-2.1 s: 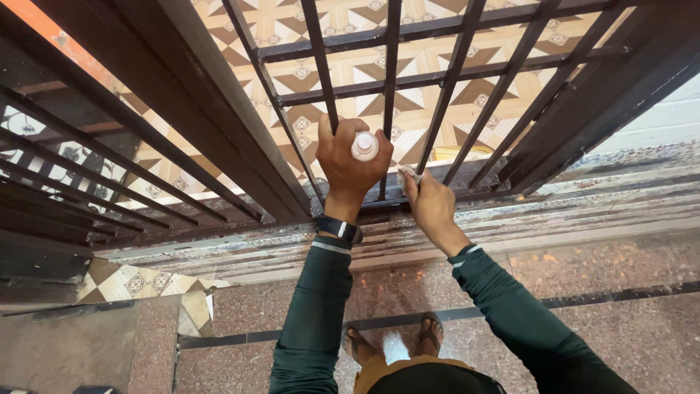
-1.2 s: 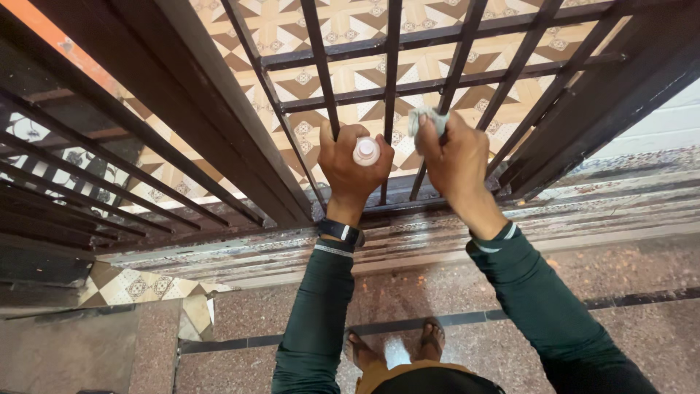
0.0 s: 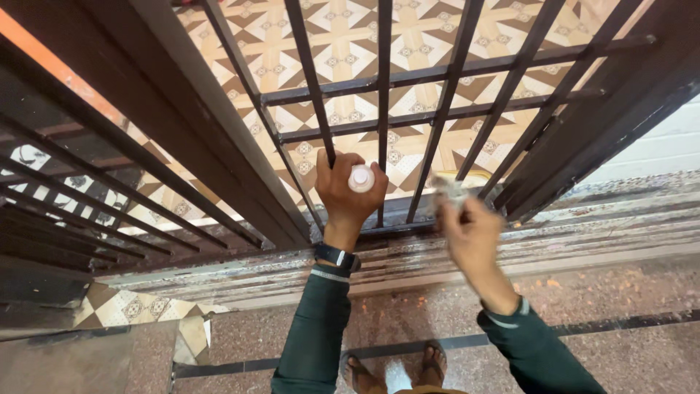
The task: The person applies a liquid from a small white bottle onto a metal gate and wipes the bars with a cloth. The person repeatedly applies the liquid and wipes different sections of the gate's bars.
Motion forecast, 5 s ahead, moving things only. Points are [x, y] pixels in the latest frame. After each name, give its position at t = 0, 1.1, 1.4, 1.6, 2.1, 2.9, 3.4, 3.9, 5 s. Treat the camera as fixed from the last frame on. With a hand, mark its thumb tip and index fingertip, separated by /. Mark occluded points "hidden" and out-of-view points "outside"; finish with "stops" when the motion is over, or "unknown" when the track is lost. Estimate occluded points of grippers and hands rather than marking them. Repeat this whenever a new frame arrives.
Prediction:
pale grey-green cloth: [450, 194] [460, 151] [451, 168] [449, 177] [436, 204] [472, 139] [468, 142] [441, 198] [479, 137]
right hand: [445, 201]/[440, 193] [464, 148]/[470, 149] [454, 163]/[460, 165] [452, 176]/[456, 174] [438, 203]/[443, 202] [476, 138]/[472, 138] [471, 140]/[475, 141] [442, 196]/[444, 193] [476, 125]/[476, 132]

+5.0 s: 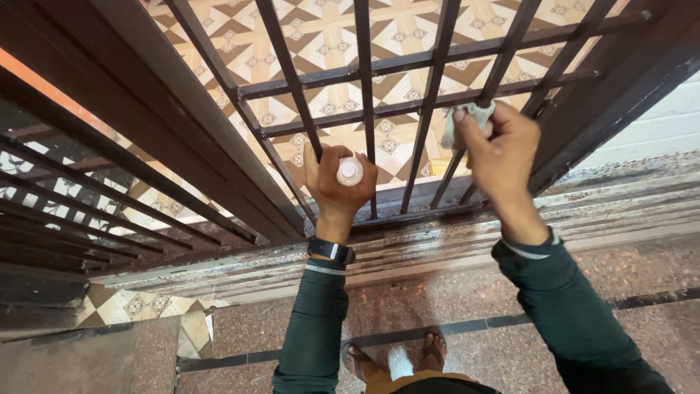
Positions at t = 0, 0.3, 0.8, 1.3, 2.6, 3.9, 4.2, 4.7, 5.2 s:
pale grey-green cloth: [466, 121] [462, 123] [441, 165] [428, 199] [503, 104] [440, 111] [459, 99] [535, 105] [484, 93]
right hand: [462, 109]/[463, 117] [463, 114]/[461, 115] [441, 159]/[445, 160] [428, 198]/[433, 197] [510, 102]/[514, 81] [435, 116]/[436, 89] [454, 114]/[457, 83] [531, 111]/[525, 92] [472, 93]/[476, 85]

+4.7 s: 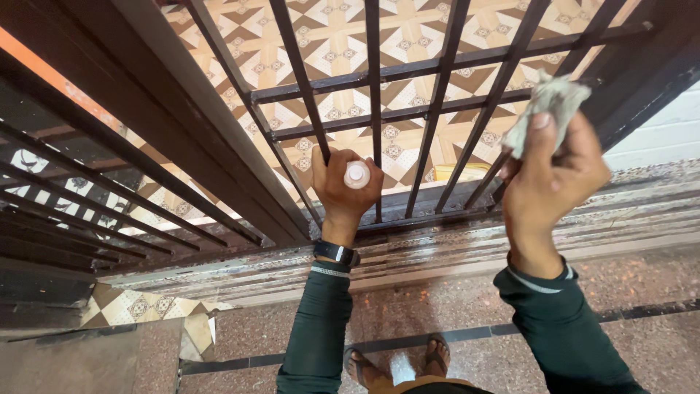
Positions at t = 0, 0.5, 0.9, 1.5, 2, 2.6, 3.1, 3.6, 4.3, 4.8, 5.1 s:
small white bottle: [357, 175] [356, 173] [356, 174] [356, 176] [356, 172] hidden hidden [363, 193] [358, 181] stops
pale grey-green cloth: [547, 111] [496, 99] [501, 89] [516, 113] [532, 69] [534, 70] [536, 68] [536, 72] [542, 68] [532, 68] [552, 70]
left hand: [366, 158]/[355, 159] [366, 157]/[355, 157] [367, 157]/[355, 158] [367, 158]/[355, 159] [369, 156]/[359, 157] [451, 252]/[425, 251] [459, 255]/[435, 250] [375, 181]/[354, 169] [369, 166]/[358, 167] stops
right hand: [543, 117]/[537, 98] [483, 98]/[487, 90] [491, 90]/[487, 85] [511, 107]/[505, 104] [527, 60]/[514, 69] [531, 63]/[511, 72] [532, 62]/[513, 78] [528, 66]/[515, 75] [545, 69]/[534, 46] [529, 72]/[523, 46] [554, 65]/[536, 61]

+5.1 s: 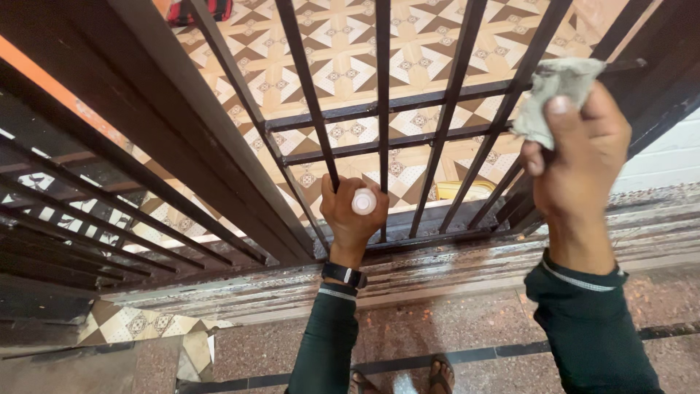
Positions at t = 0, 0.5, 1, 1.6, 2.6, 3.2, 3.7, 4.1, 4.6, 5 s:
pale grey-green cloth: [555, 96] [517, 92] [517, 80] [534, 50] [522, 92] [502, 117] [538, 120] [477, 104] [576, 95] [515, 99]
right hand: [557, 93]/[539, 88] [511, 91]/[511, 83] [510, 75]/[516, 69] [524, 52]/[513, 59] [513, 85]/[507, 93] [494, 116]/[487, 121] [526, 112]/[515, 110] [477, 106]/[467, 82] [555, 109]/[552, 92] [501, 101]/[498, 97]

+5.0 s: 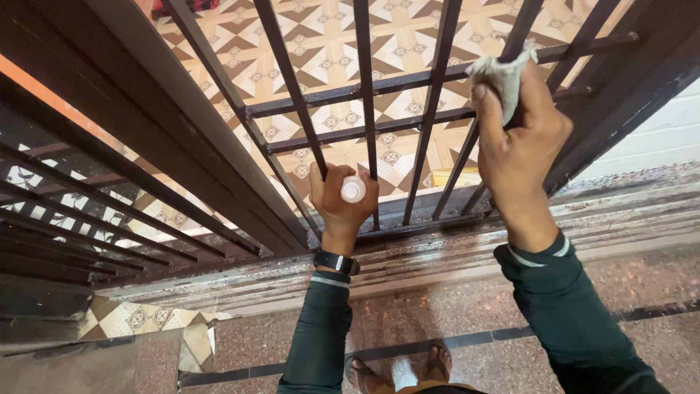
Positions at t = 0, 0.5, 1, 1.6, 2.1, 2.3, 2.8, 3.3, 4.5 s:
pale grey-green cloth: [502, 80] [521, 77] [509, 72] [502, 90] [508, 127] [588, 98] [539, 121] [528, 124] [471, 195]
right hand: [488, 83]/[484, 78] [501, 86]/[512, 102] [498, 71]/[504, 65] [491, 92]/[492, 85] [501, 125]/[501, 125] [584, 105]/[573, 93] [527, 123]/[535, 111] [509, 126]/[510, 119] [451, 186]/[458, 203]

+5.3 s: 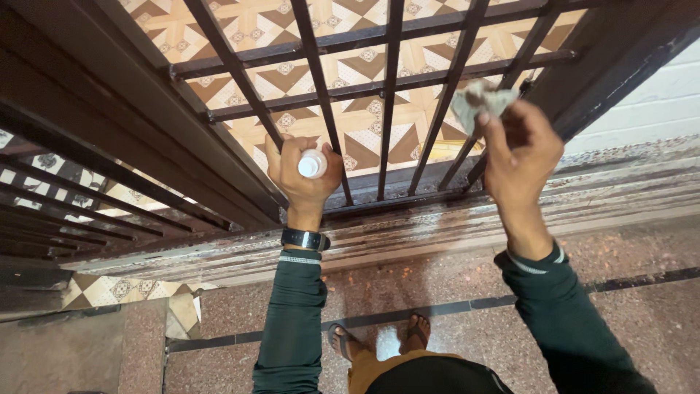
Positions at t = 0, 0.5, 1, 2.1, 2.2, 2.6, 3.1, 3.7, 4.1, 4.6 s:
pale grey-green cloth: [481, 105] [481, 105] [451, 157] [479, 117] [495, 90] [472, 120] [443, 172] [468, 176] [446, 190] [450, 185]
right hand: [486, 114]/[495, 101] [485, 98]/[491, 101] [455, 149]/[458, 145] [480, 117]/[479, 109] [495, 84]/[490, 91] [474, 117]/[478, 116] [444, 169]/[449, 170] [471, 181]/[476, 173] [446, 192]/[443, 176] [451, 197]/[451, 177]

